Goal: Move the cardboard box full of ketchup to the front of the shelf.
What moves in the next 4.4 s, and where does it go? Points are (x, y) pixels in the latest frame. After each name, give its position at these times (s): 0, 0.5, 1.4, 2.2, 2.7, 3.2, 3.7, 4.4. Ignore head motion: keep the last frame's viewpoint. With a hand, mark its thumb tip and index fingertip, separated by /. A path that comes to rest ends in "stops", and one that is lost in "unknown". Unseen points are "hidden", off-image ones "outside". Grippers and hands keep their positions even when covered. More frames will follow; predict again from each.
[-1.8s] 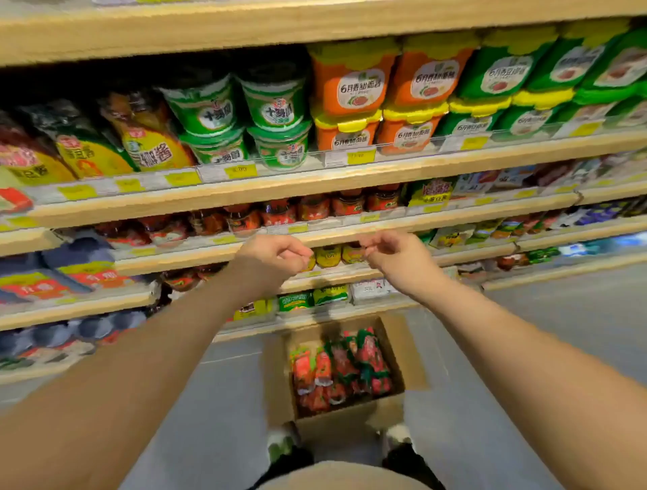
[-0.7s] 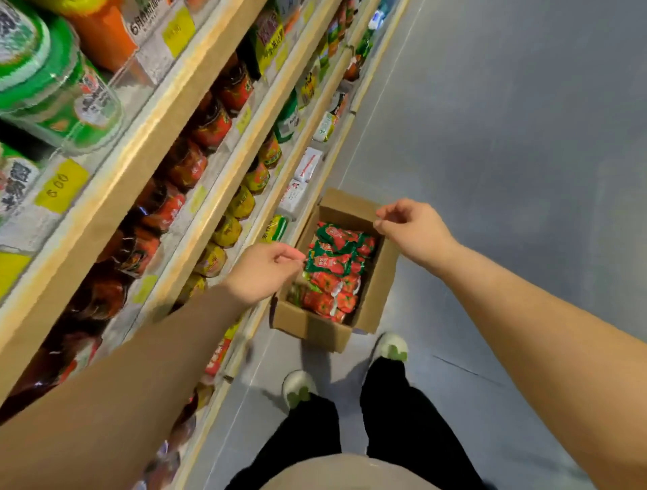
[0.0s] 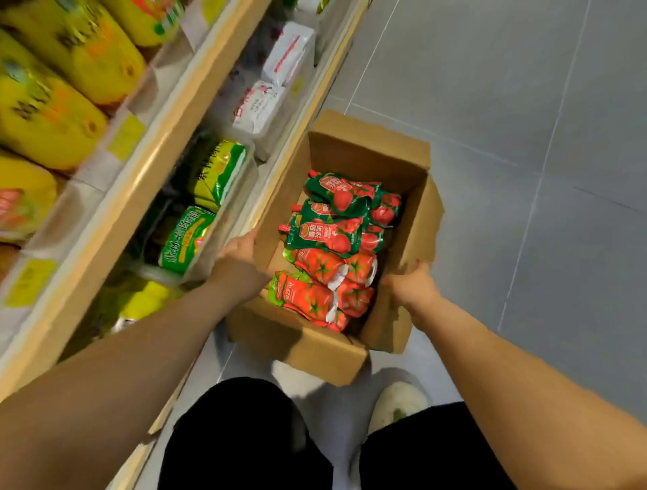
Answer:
open cardboard box: (336, 248) (331, 253) (464, 254) outside outside outside outside outside
left hand: (274, 271)/(256, 227) (262, 243)/(252, 228) (343, 146)/(315, 133) outside outside outside outside outside
right hand: (380, 277)/(411, 265) (379, 285)/(389, 270) outside outside outside outside outside outside

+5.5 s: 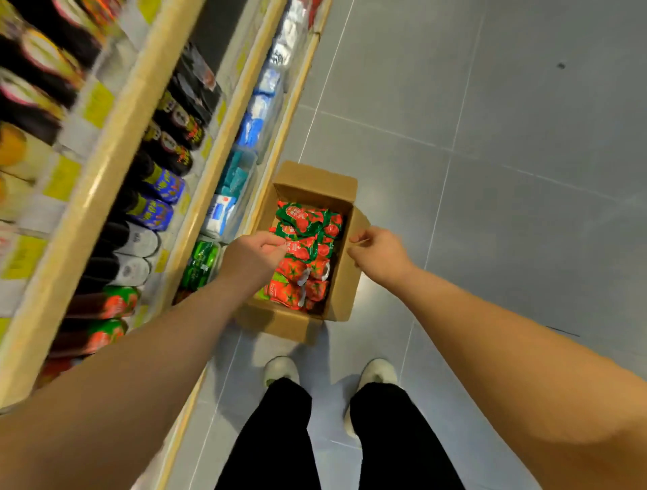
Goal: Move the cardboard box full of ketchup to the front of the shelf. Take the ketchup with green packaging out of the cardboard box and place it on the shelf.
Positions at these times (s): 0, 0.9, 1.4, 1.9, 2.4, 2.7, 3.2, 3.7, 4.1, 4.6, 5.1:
green ketchup pouch: (299, 216) (299, 216) (299, 216) (299, 216) (299, 216) (299, 216) (298, 216) (301, 218) (283, 179) (268, 52) outside
left hand: (282, 246)/(286, 244) (396, 78)/(402, 82) outside (315, 46)/(316, 53) (312, 175)/(320, 171) (311, 219)/(311, 213) (300, 230)/(304, 228) (315, 225)/(306, 234) (312, 193)/(290, 196) (285, 74)/(268, 71) outside
right hand: (352, 248)/(352, 249) (502, 43)/(486, 45) outside outside (308, 108)/(300, 109) (305, 181)/(300, 180) (307, 217)/(308, 221) (314, 220)/(311, 217) (313, 185)/(298, 175) (289, 67)/(278, 55) outside

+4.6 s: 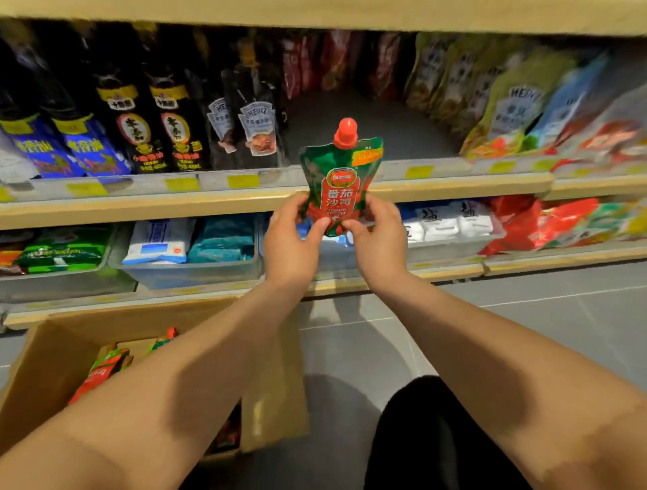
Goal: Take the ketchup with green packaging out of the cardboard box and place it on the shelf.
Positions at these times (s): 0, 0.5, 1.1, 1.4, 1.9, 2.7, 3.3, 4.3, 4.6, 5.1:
green ketchup pouch: (341, 184) (454, 111) (448, 109) (448, 98) (447, 104) stops
green ketchup pouch: (137, 365) (137, 365) (137, 365) (137, 365) (137, 365) (137, 365) (154, 375) (198, 303) (285, 214) (398, 127)
left hand: (326, 218)/(311, 195) (430, 137)/(423, 117) (432, 151)/(426, 138) (431, 150)/(423, 141) (425, 164)/(422, 139) (175, 363)/(174, 344) (152, 384)/(153, 389) (221, 336)/(208, 325) (296, 240)/(274, 230) (398, 143)/(384, 133)
right hand: (347, 221)/(350, 199) (456, 144)/(456, 125) (451, 149)/(453, 139) (449, 144)/(443, 138) (448, 161)/(448, 147) (212, 355)/(207, 341) (167, 391)/(181, 388) (239, 336)/(244, 316) (316, 251)/(321, 235) (420, 139)/(422, 139)

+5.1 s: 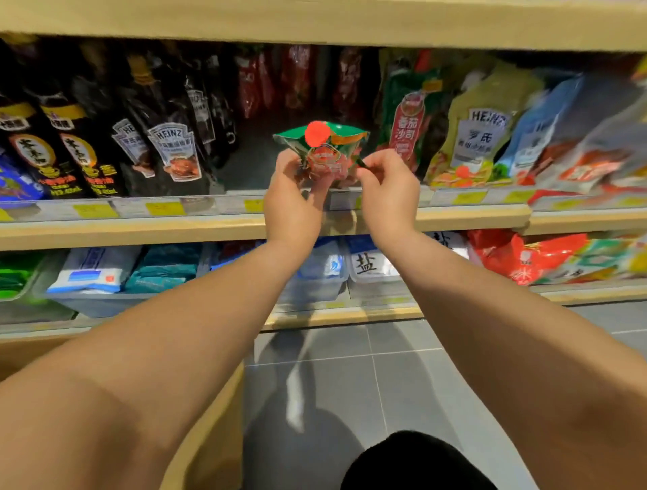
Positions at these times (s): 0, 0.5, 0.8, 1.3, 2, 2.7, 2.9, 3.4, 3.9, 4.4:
green ketchup pouch: (323, 155) (343, 135) (345, 130) (345, 119) (341, 128) stops
green ketchup pouch: hidden hidden hidden hidden hidden (136, 409) (139, 413) (107, 424) (101, 337) (314, 192)
left hand: (330, 172)/(311, 161) (343, 161)/(316, 152) (337, 173)/(332, 166) (330, 173)/(331, 157) (167, 328)/(170, 306) (122, 431)/(132, 423) (129, 419)/(139, 422) (111, 426)/(117, 426) (117, 371)/(125, 349) (307, 232)/(299, 210)
right hand: (360, 167)/(360, 168) (363, 165)/(370, 164) (356, 172)/(354, 170) (355, 177)/(348, 162) (204, 326)/(195, 308) (146, 416)/(150, 417) (144, 423)/(153, 422) (127, 423)/(141, 412) (132, 382)/(154, 336) (313, 240)/(337, 201)

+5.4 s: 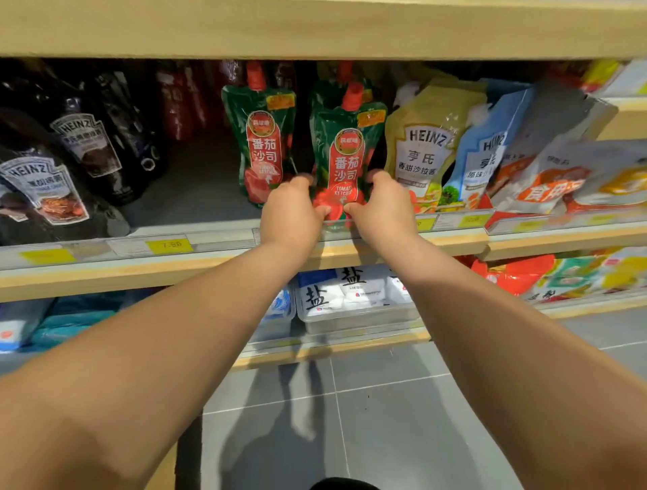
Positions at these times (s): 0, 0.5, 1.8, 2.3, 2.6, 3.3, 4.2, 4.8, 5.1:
green ketchup pouch: (346, 160) (346, 143) (346, 151) stops
green ketchup pouch: hidden hidden hidden outside outside outside (266, 169) (274, 154) (273, 152)
left hand: (330, 205)/(308, 177) (319, 196)/(312, 156) (25, 438)/(38, 408) outside outside outside (235, 211)/(232, 188) (256, 197)/(240, 193) (258, 213)/(257, 196)
right hand: (345, 202)/(362, 182) (352, 187)/(366, 170) (44, 436)/(57, 401) outside outside outside (289, 215)/(288, 187) (287, 193)/(298, 194) (286, 207)/(293, 190)

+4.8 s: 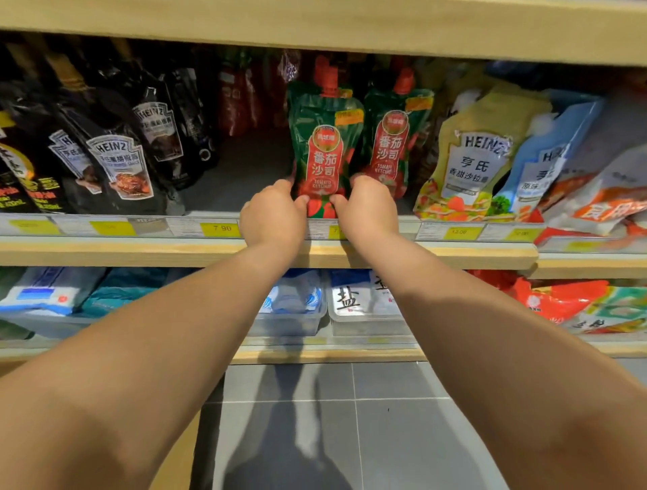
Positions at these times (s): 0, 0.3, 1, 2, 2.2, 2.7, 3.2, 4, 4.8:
green ketchup pouch: (326, 152) (327, 149) (322, 139) (319, 166) stops
green ketchup pouch: outside outside outside outside outside outside (109, 484) outside (288, 208)
left hand: (305, 190)/(289, 186) (306, 205)/(305, 190) (311, 203)/(304, 192) (188, 294)/(200, 269) (91, 379)/(106, 351) (60, 489)/(78, 476) (95, 444)/(100, 449) outside/(0, 403) (262, 223)/(274, 216)
right hand: (334, 190)/(345, 192) (333, 202)/(341, 187) (330, 201)/(330, 182) (239, 299)/(237, 276) (133, 375)/(136, 349) outside outside/(134, 482) outside/(37, 443) (285, 253)/(296, 222)

